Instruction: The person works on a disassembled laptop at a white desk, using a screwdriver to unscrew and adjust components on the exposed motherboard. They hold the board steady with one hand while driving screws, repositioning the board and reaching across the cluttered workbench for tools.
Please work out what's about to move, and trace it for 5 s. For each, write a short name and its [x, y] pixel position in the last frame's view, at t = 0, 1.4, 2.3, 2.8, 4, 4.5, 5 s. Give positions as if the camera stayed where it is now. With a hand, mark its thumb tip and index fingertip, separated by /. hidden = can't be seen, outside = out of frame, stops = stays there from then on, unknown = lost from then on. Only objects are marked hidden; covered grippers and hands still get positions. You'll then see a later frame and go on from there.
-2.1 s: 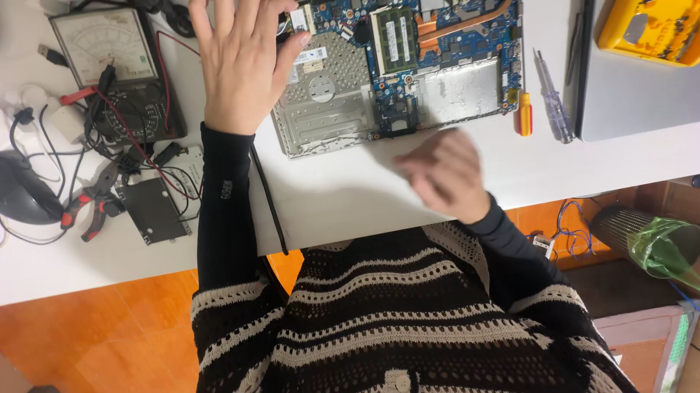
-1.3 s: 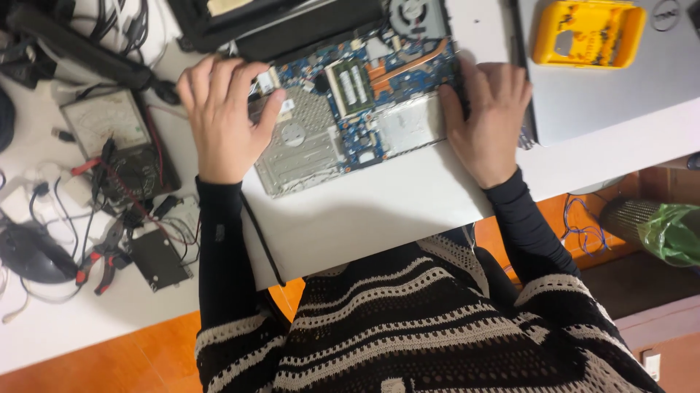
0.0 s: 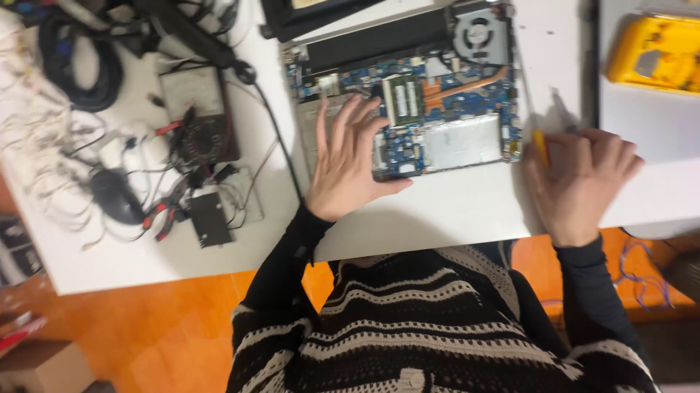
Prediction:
yellow and red handled screwdriver: [538, 142] outside outside outside [495, 77] [445, 132] [446, 135]
tiny black screw: [549, 33] [549, 33] [549, 33] hidden hidden [301, 89] [301, 96]
left hand: [408, 187]/[376, 119] [412, 205]/[388, 133] [492, 41]/[502, 32] [512, 22]/[503, 14] [288, 75]/[277, 39] [302, 89]/[299, 69] [309, 100]/[309, 86]
right hand: [543, 162]/[559, 158] outside outside outside [500, 83]/[510, 72] [437, 131]/[435, 114] [441, 132]/[439, 114]

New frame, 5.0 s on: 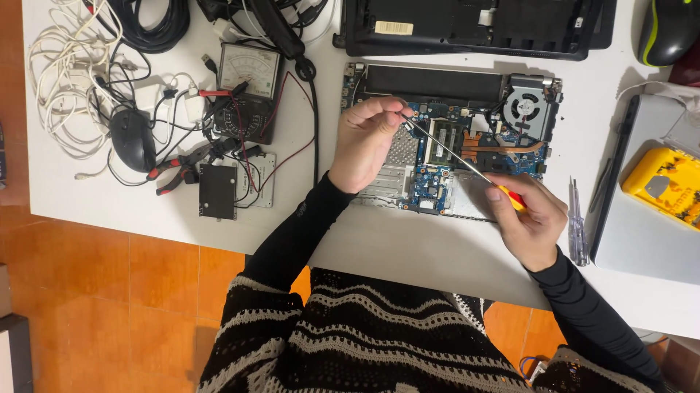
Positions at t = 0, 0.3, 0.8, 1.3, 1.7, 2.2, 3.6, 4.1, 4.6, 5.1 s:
yellow and red handled screwdriver: [501, 192] [500, 190] [498, 192] [499, 192] [499, 190] [500, 188] [529, 199] [541, 203] [584, 192] [595, 175]
tiny black screw: [401, 114] [402, 116] [402, 118] [403, 120] [403, 118] [406, 119] [457, 149] [459, 147] [465, 158] [484, 156]
left hand: [393, 120]/[398, 109] [394, 120]/[401, 112] [395, 119]/[401, 113] [396, 118]/[402, 114] [398, 117]/[404, 116] [402, 117]/[408, 118] [418, 126]/[410, 86] [427, 131]/[419, 85] [439, 158]/[448, 109] [448, 156]/[453, 121]
right hand: [491, 189]/[494, 174] [490, 189]/[493, 174] [489, 190]/[491, 176] [488, 189]/[490, 176] [489, 189]/[491, 174] [490, 187]/[493, 173] [521, 206]/[548, 204] [541, 218]/[559, 205] [597, 213]/[602, 190] [616, 189]/[632, 173]

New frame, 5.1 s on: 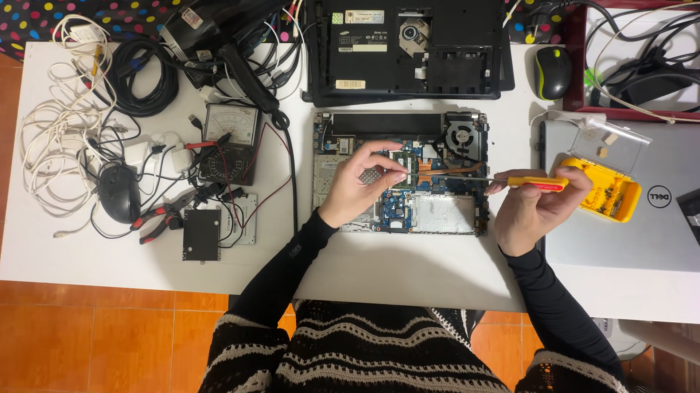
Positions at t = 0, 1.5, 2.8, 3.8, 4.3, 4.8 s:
yellow and red handled screwdriver: [518, 181] [517, 165] [472, 84] [445, 93] [409, 83] [358, 68]
tiny black screw: [431, 177] [427, 165] [369, 118] [363, 124] [348, 118] hidden
left hand: [400, 179]/[399, 149] [401, 174]/[390, 141] [354, 142]/[345, 118] [353, 141]/[346, 123] stops
right hand: [535, 190]/[545, 177] [532, 164]/[538, 154] [480, 86]/[502, 59] [446, 93]/[468, 68] [404, 86]/[416, 60] [353, 74]/[343, 41]

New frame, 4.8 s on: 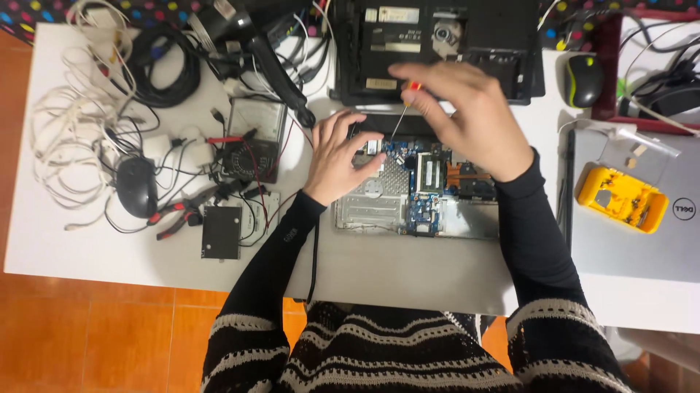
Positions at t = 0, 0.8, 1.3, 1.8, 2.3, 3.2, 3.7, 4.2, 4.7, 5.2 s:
yellow and red handled screwdriver: [411, 92] [408, 104] [410, 102] [409, 101] [411, 106] [415, 98] [414, 106] stops
right hand: [405, 97]/[400, 65] [411, 110]/[400, 76] [407, 110]/[399, 79] [405, 110]/[396, 85] [397, 117]/[393, 92] [410, 107]/[406, 79] [398, 113]/[400, 90] [397, 119]/[398, 96] [411, 118]/[401, 97] [402, 116]/[395, 96]

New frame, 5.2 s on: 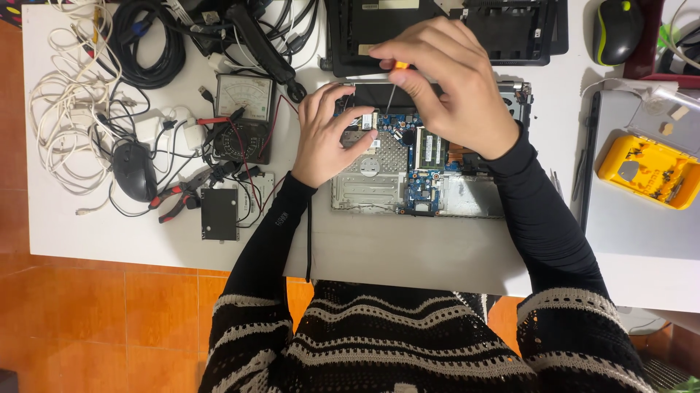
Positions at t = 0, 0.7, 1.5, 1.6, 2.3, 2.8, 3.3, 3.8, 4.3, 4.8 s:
yellow and red handled screwdriver: [400, 68] [392, 76] [390, 78] [387, 77] [386, 76] [391, 70] [443, 52] [620, 100] [634, 120] [632, 126]
right hand: [388, 80]/[380, 56] [378, 93]/[371, 61] [382, 87]/[370, 62] [382, 85]/[372, 63] [379, 85]/[375, 61] [379, 86]/[379, 61] [443, 62]/[446, 35] [627, 115]/[650, 101] [652, 130]/[652, 124] [651, 130]/[647, 123]

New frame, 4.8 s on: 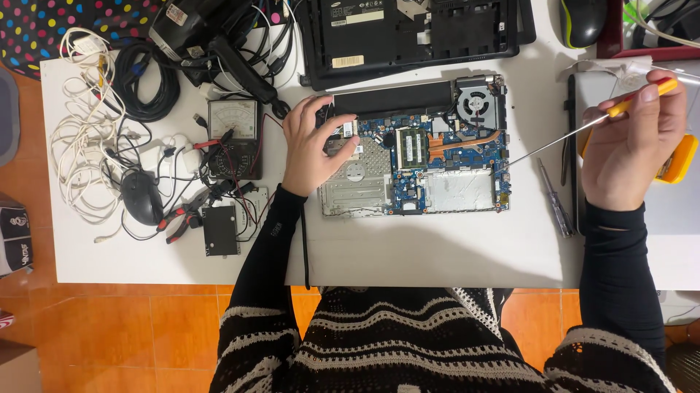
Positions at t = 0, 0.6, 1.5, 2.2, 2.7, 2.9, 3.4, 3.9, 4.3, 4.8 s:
yellow and red handled screwdriver: [623, 106] [632, 110] [650, 113] [661, 113] [657, 114] [657, 115] [661, 112] [680, 103] [694, 96] outside
left hand: [356, 141]/[352, 121] [359, 140]/[354, 113] [363, 141]/[354, 117] [370, 138]/[366, 117] [368, 138]/[365, 120] [369, 138]/[366, 121] [370, 138]/[365, 117] [366, 139]/[358, 109] [426, 130]/[422, 102] [521, 109]/[511, 100]
right hand: [643, 108]/[638, 102] [656, 98]/[647, 96] [693, 87]/[681, 88] [662, 191]/[653, 193] [637, 184]/[628, 188] [630, 184]/[622, 189] [640, 194]/[631, 200] outside/[686, 118] outside/[692, 119] outside

